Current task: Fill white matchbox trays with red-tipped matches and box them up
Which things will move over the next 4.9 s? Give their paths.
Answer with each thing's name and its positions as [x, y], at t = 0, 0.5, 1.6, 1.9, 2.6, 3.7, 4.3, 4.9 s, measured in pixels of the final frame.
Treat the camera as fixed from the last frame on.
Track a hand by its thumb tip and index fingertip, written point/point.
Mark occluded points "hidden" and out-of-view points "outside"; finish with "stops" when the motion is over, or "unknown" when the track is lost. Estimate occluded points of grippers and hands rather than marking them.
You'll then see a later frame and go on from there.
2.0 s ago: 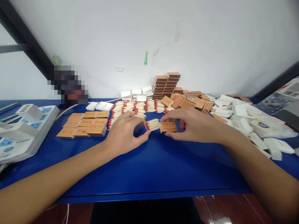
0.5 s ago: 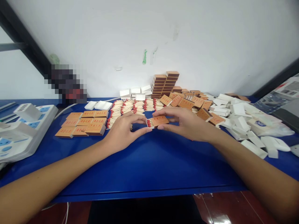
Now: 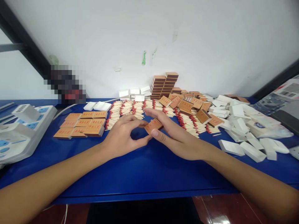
orange matchbox sleeve: [154, 126] [98, 100] [76, 110] stops
white matchbox tray: [90, 106] [90, 106] [90, 106] [90, 105] hidden [150, 143] [147, 135] [149, 135]
red-tipped match: hidden hidden hidden hidden hidden [167, 118] [158, 124] [150, 137]
left hand: [149, 134]/[148, 127] [96, 103]/[91, 96] [82, 103]/[78, 104] [97, 106]/[87, 106] unknown
right hand: [152, 131]/[143, 109] [162, 112]/[157, 105] [159, 116]/[155, 114] [159, 117]/[155, 114] [160, 116]/[157, 114] [171, 117]/[173, 120] [162, 123]/[164, 126] [155, 130]/[156, 132]

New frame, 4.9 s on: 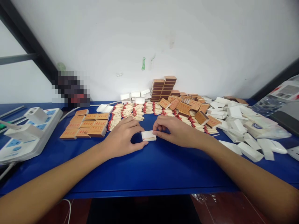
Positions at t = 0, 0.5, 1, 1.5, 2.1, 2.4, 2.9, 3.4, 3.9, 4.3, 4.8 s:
red-tipped match: hidden [166, 119] [157, 123] hidden hidden hidden hidden hidden hidden hidden hidden
red-tipped match: hidden hidden hidden hidden hidden hidden [168, 122] [168, 122] [157, 126] hidden hidden
right hand: [154, 131]/[156, 133] [169, 117]/[170, 120] [161, 122]/[162, 125] [160, 121]/[161, 123] [172, 117]/[173, 120] [171, 118]/[173, 121] [170, 120]/[172, 122] [171, 121]/[172, 123] [160, 128]/[163, 129] [158, 128]/[161, 131] [170, 120]/[173, 123]

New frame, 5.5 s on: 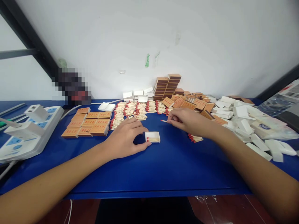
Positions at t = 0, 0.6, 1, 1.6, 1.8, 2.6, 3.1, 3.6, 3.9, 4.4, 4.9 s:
red-tipped match: hidden hidden [172, 119] [172, 119] [162, 124] hidden hidden hidden hidden hidden hidden
red-tipped match: hidden hidden hidden hidden hidden hidden [171, 117] [163, 121] [152, 136] [153, 136] hidden
right hand: [169, 121]/[172, 124] [170, 118]/[172, 121] [176, 119]/[178, 121] [174, 118]/[177, 121] [163, 124]/[167, 127] [164, 121]/[166, 125] [172, 116]/[173, 119] [165, 121]/[168, 124] [154, 135]/[155, 137] [156, 134]/[158, 137] [160, 129]/[162, 132]

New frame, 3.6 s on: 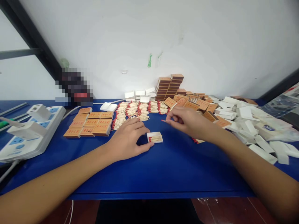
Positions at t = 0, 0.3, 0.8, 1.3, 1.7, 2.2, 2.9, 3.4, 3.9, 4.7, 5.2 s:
red-tipped match: [166, 121] [154, 136] [155, 137] hidden hidden hidden hidden hidden hidden hidden hidden
red-tipped match: hidden hidden hidden hidden hidden [167, 119] [161, 122] [155, 129] hidden hidden hidden
right hand: [168, 121]/[170, 124] [156, 135]/[157, 137] [158, 134]/[160, 138] [162, 129]/[164, 132] [179, 116]/[184, 120] [176, 117]/[178, 120] [164, 121]/[167, 124] [159, 127]/[161, 130] [167, 122]/[169, 124] [176, 116]/[177, 118] [175, 116]/[179, 119]

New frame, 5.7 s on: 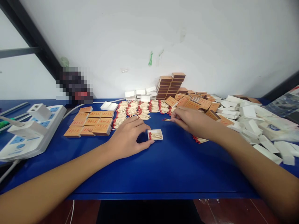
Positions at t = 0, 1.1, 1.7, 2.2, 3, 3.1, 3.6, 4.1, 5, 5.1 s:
red-tipped match: hidden hidden hidden [172, 119] [171, 119] [171, 119] [154, 134] hidden hidden hidden
red-tipped match: hidden hidden hidden [170, 117] [170, 117] [170, 117] [170, 117] [170, 117] [165, 120] [160, 125]
right hand: [173, 119]/[175, 122] [170, 120]/[171, 122] [178, 116]/[179, 119] [175, 118]/[176, 120] [173, 118]/[173, 119] [173, 118]/[174, 120] [156, 132]/[158, 135] [173, 116]/[175, 119] [169, 120]/[170, 123] [164, 124]/[165, 126]

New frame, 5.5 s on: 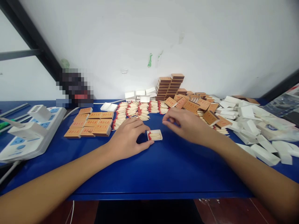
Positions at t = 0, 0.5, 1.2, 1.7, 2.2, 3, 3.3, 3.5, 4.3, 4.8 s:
red-tipped match: hidden hidden hidden hidden hidden [173, 117] [173, 117] [162, 123] hidden hidden
right hand: [166, 122]/[166, 125] [176, 115]/[176, 118] [177, 114]/[179, 116] [178, 115]/[178, 117] [176, 116]/[178, 119] [175, 116]/[177, 118] [174, 116]/[176, 119] [165, 122]/[167, 125] [174, 115]/[176, 118] [173, 116]/[175, 118]

